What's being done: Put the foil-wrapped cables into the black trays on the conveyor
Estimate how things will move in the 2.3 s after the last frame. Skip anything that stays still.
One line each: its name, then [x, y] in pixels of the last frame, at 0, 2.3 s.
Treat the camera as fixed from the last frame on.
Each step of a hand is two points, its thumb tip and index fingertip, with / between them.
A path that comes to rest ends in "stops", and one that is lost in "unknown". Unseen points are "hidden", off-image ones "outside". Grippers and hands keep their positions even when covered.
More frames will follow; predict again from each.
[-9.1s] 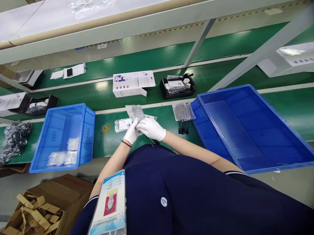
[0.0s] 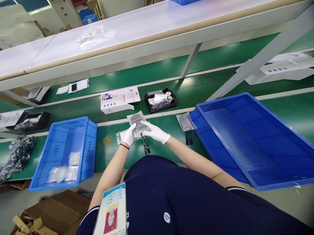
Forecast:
bubble-wrap pouch with black cable: [138, 124] [140, 135]
left hand: [137, 123]/[140, 123] [147, 143]/[146, 136]

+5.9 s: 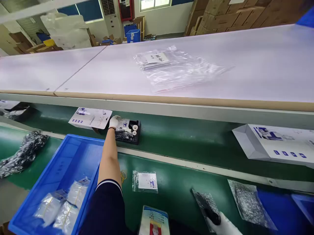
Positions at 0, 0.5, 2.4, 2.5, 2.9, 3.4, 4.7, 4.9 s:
bubble-wrap pouch with black cable: [198, 186] [195, 174] hidden hidden [176, 128] stops
bubble-wrap pouch with black cable: [250, 205] [250, 205] [250, 205] [250, 205] [250, 205] [250, 205] [250, 205] [247, 198]
clear packet with white and purple card: [123, 125] [134, 129] [172, 136] stops
clear packet with white and purple card: [146, 181] [146, 181] [146, 181] [146, 181] [146, 181] [143, 178] [185, 210] [172, 207]
left hand: [121, 117]/[121, 118] [135, 122]/[133, 122] [165, 150]/[162, 140] [168, 148]/[165, 136] [160, 160]/[157, 150] [147, 181]/[136, 177] [182, 222]/[185, 218] [169, 216]/[170, 212]

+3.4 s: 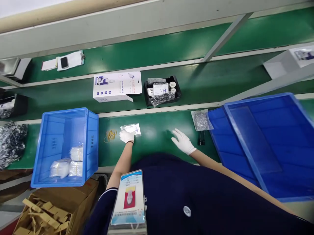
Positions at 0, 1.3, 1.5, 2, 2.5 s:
bubble-wrap pouch with black cable: [202, 120] [202, 120] [202, 118] [194, 119] [155, 123]
clear packet with white and purple card: [131, 131] [159, 134] [150, 135] [151, 136] hidden
left hand: [135, 131]/[126, 132] [157, 140]/[159, 138] [148, 141]/[149, 139] [152, 140]/[152, 138] [168, 130]/[166, 125]
right hand: [173, 138]/[173, 132] [174, 132]/[171, 130] [206, 128]/[203, 121] [204, 121]/[199, 119] [168, 132]/[166, 126]

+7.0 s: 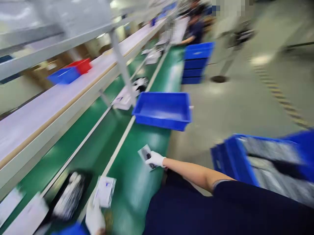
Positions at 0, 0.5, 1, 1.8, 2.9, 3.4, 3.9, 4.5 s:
bubble-wrap pouch with black cable: [148, 157] [138, 167] [133, 162] hidden hidden hidden hidden hidden
clear packet with white and purple card: hidden [51, 206] [91, 174] hidden [104, 138] stops
empty blue plastic bin: [162, 109] [162, 109] [162, 109] [162, 109] [162, 109] [162, 110] [155, 116] [155, 120]
small white paper label: hidden hidden hidden hidden hidden hidden [197, 107] [201, 101]
right hand: [147, 164]/[149, 159] [137, 170]/[138, 168] [131, 163]/[134, 161] unknown

